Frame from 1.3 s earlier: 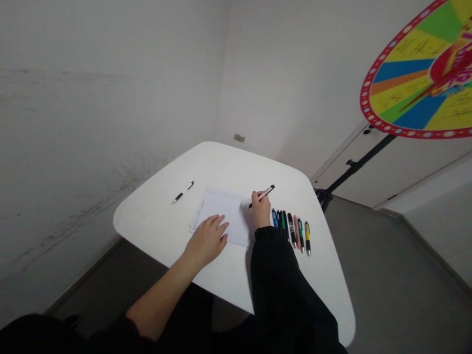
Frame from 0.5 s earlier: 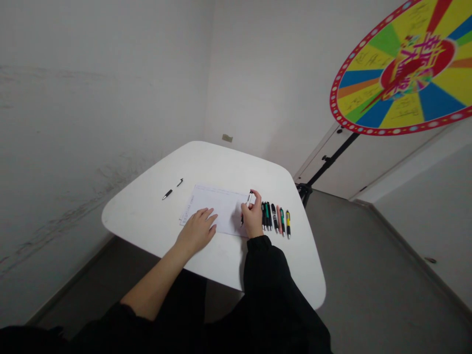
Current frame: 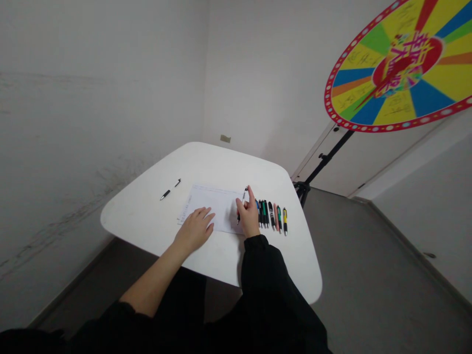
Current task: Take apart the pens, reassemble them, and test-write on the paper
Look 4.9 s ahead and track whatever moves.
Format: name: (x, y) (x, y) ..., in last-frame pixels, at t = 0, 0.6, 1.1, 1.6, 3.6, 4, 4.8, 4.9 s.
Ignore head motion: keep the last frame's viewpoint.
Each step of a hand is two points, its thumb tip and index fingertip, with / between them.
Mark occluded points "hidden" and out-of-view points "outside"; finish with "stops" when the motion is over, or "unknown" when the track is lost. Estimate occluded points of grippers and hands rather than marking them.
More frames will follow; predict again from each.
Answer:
white pen with black grip: (243, 200) (291, 211) (293, 216) (288, 221) (285, 223) stops
white pen barrel with black clip: (170, 190) (170, 190) (170, 190) (170, 190) hidden (171, 203) (181, 217) (181, 217)
right hand: (238, 200)/(247, 188) (284, 208)/(288, 203) (289, 214)/(290, 211) (288, 213)/(283, 215) (297, 213)/(292, 211) (277, 212)/(272, 210) (203, 219)/(202, 229) (203, 219)/(203, 230)

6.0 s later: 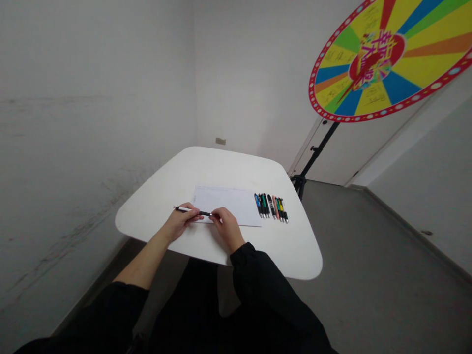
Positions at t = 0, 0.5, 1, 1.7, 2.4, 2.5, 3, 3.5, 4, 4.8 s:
white pen barrel with black clip: (193, 211) (193, 211) (194, 212) (193, 211) (193, 212) (193, 211) (193, 210) (193, 209) (193, 211) (185, 205)
left hand: (200, 211)/(194, 211) (200, 211)/(195, 212) (201, 211)/(195, 212) (202, 211)/(195, 212) (202, 211)/(195, 212) (201, 211)/(196, 212) (201, 210)/(194, 210) (200, 209)/(194, 209) (201, 210)/(195, 210) (192, 202)/(187, 204)
right hand: (211, 216)/(209, 215) (209, 217)/(211, 211) (208, 218)/(212, 211) (213, 214)/(212, 219) (212, 216)/(213, 215) (211, 217)/(213, 218) (211, 217)/(210, 216) (215, 216)/(215, 212) (213, 215)/(212, 215) (218, 211)/(215, 206)

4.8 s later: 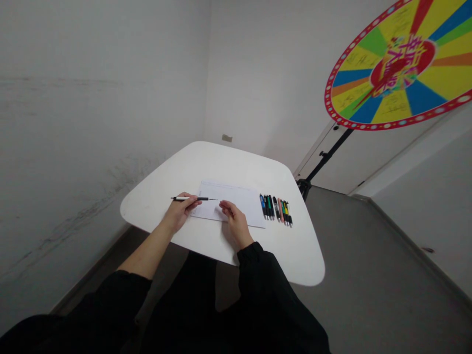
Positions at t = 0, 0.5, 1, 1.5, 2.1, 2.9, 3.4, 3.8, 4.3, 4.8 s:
small pen tip cone: (221, 205) (219, 209) (216, 203) (209, 203) stops
small metal pen spring: hidden hidden hidden hidden hidden (213, 196) (214, 199) (212, 200) (213, 200) (222, 200)
left hand: (198, 197)/(192, 198) (194, 195)/(189, 196) (191, 193)/(186, 195) (191, 193)/(186, 195) (192, 193)/(188, 195) (196, 194)/(191, 196) (199, 197)/(196, 197) (200, 199)/(203, 195) (197, 197)/(200, 194) (194, 196)/(197, 192)
right hand: (224, 208)/(221, 202) (223, 208)/(221, 208) (221, 203)/(216, 202) (213, 202)/(212, 201) (214, 201)/(212, 201) (221, 197)/(217, 195) (218, 199)/(216, 199) (214, 201)/(212, 202) (216, 201)/(214, 201) (223, 200)/(221, 201)

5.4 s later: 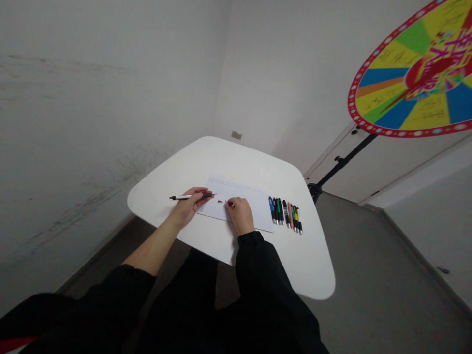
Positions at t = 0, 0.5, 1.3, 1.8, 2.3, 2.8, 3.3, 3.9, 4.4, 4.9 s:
white pen barrel with black clip: (190, 197) (190, 197) (192, 197) (193, 197) (195, 198) (190, 195) (190, 196) (190, 196) (202, 203) (210, 203)
thin ink refill: hidden hidden hidden hidden (218, 201) (232, 196) (237, 203) stops
left hand: (203, 193)/(206, 191) (204, 194)/(206, 191) (205, 194)/(207, 193) (207, 194)/(207, 194) (209, 195)/(207, 199) (204, 191)/(201, 194) (204, 191)/(201, 194) (205, 191)/(201, 195) (216, 204)/(213, 206) (223, 209)/(219, 208)
right hand: (228, 204)/(226, 204) (225, 204)/(226, 204) (234, 197)/(230, 194) (241, 197)/(236, 195) (222, 201)/(220, 202) (243, 200)/(240, 201) (246, 210)/(244, 213) (241, 208)/(241, 213) (244, 206)/(243, 211) (221, 218)/(222, 215)

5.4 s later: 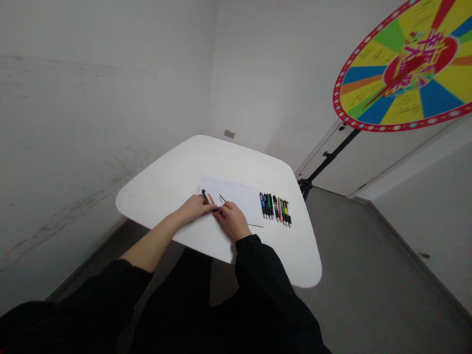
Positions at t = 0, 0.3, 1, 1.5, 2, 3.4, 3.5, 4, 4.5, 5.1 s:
white pen barrel with black clip: (207, 199) (205, 200) (186, 194) (186, 194) (186, 194) (192, 197) (193, 197) (198, 198) stops
black rubber pen grip: hidden hidden hidden hidden hidden (206, 202) (207, 202) (212, 203) (228, 202) (241, 203)
left hand: (218, 208)/(214, 208) (216, 206)/(214, 207) (199, 192)/(198, 195) (199, 193)/(198, 195) (199, 193)/(198, 196) (200, 194)/(201, 197) (200, 194)/(199, 197) (200, 196)/(197, 195) stops
right hand: (215, 213)/(215, 212) (216, 212)/(216, 213) (237, 200)/(234, 199) (236, 201)/(232, 203) (236, 201)/(232, 204) (209, 206)/(208, 205) (210, 206)/(209, 205) (217, 207)/(215, 205) (232, 206)/(230, 205) (243, 206)/(243, 207)

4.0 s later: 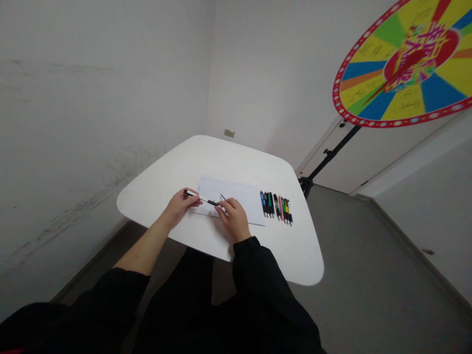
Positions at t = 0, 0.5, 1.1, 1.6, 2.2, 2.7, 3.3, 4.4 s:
white pen barrel with black clip: (198, 198) (198, 195) (197, 195) (198, 196) (198, 196) (199, 197) (204, 202) (250, 205)
black rubber pen grip: (212, 203) (228, 201) (241, 202) stops
right hand: (217, 207)/(215, 205) (232, 206)/(230, 205) (243, 205)/(243, 206) (242, 206)/(243, 208) (241, 206)/(243, 209) (233, 205)/(231, 204) (215, 212)/(216, 215) (252, 213)/(253, 219)

